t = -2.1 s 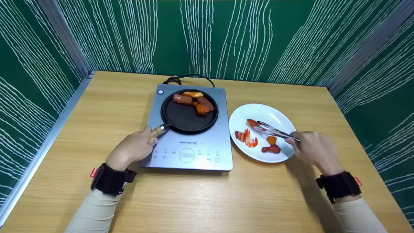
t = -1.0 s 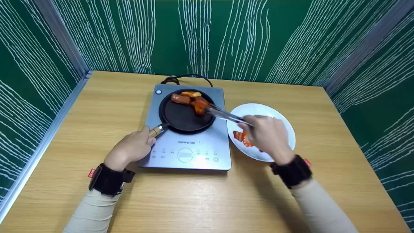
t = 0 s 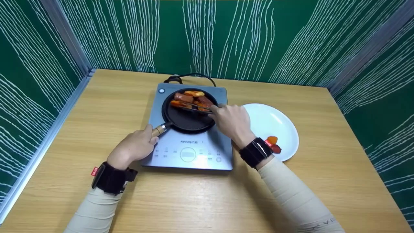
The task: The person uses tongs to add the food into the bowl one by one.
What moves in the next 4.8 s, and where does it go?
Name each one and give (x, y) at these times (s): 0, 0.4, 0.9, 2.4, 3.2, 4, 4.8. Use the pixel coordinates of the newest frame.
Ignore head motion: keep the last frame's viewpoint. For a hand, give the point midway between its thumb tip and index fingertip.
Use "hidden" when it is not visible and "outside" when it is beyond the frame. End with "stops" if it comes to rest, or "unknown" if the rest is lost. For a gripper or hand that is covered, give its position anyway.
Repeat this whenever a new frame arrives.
metal tongs: (199, 109) (200, 109) (200, 109) (274, 131) (274, 141) (269, 137) (266, 135)
right hand: (221, 112) (220, 111) (220, 112) (292, 138) (293, 149) (290, 147) (284, 144)

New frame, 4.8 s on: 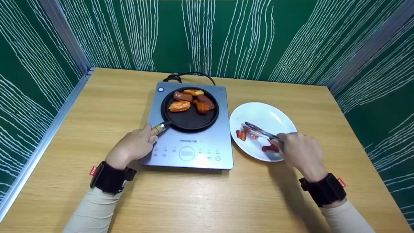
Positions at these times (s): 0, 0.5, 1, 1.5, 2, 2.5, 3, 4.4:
metal tongs: (265, 134) (240, 120) (202, 120) (201, 115) (206, 117) (242, 117) (268, 129) (263, 136)
red and white shrimp: (250, 132) (227, 116) (192, 116) stops
right hand: (284, 143) (263, 128) (226, 124) (222, 117) (228, 119) (261, 122) (283, 135) (281, 140)

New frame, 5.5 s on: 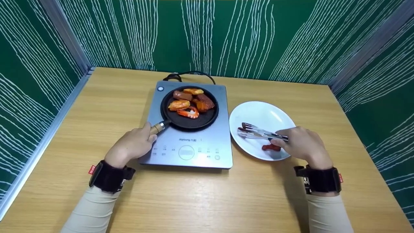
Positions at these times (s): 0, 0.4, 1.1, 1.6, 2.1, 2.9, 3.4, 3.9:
metal tongs: (263, 133) (263, 132) (236, 118) (201, 117) (198, 121) (229, 115) (271, 128) (288, 143)
small striped pork piece: (243, 133) (243, 129) (213, 113) (181, 112) (178, 118) stops
right hand: (281, 139) (281, 138) (258, 127) (224, 125) (218, 128) (250, 125) (289, 135) (307, 147)

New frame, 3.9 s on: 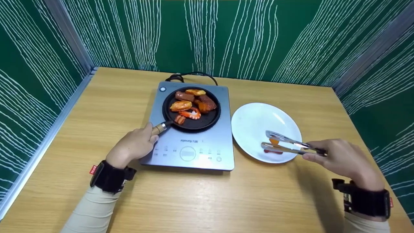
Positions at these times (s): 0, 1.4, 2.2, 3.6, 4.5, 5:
metal tongs: (291, 145) (295, 145) (281, 129) (214, 121) (232, 113) (269, 116)
dark red drumstick: (274, 150) (270, 143) (255, 125) (193, 120) stops
right hand: (311, 149) (314, 150) (300, 136) (238, 128) (254, 122) (289, 123)

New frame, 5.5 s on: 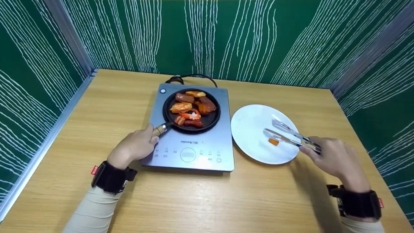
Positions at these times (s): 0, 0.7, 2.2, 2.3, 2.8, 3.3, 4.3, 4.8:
metal tongs: (291, 137) (295, 145) (258, 123) (251, 122) (233, 120) (230, 120) (241, 119) (234, 119)
small orange food chunk: (274, 141) (274, 139) (234, 117) (228, 116) (213, 115) (208, 118) stops
right hand: (311, 143) (312, 152) (280, 132) (275, 131) (256, 127) (250, 125) (261, 129) (254, 130)

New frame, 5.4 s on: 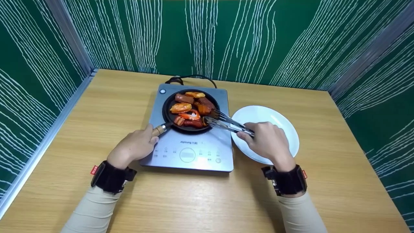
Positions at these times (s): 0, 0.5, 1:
metal tongs: (229, 124) (254, 122) (265, 131)
right hand: (251, 134) (273, 128) (282, 136)

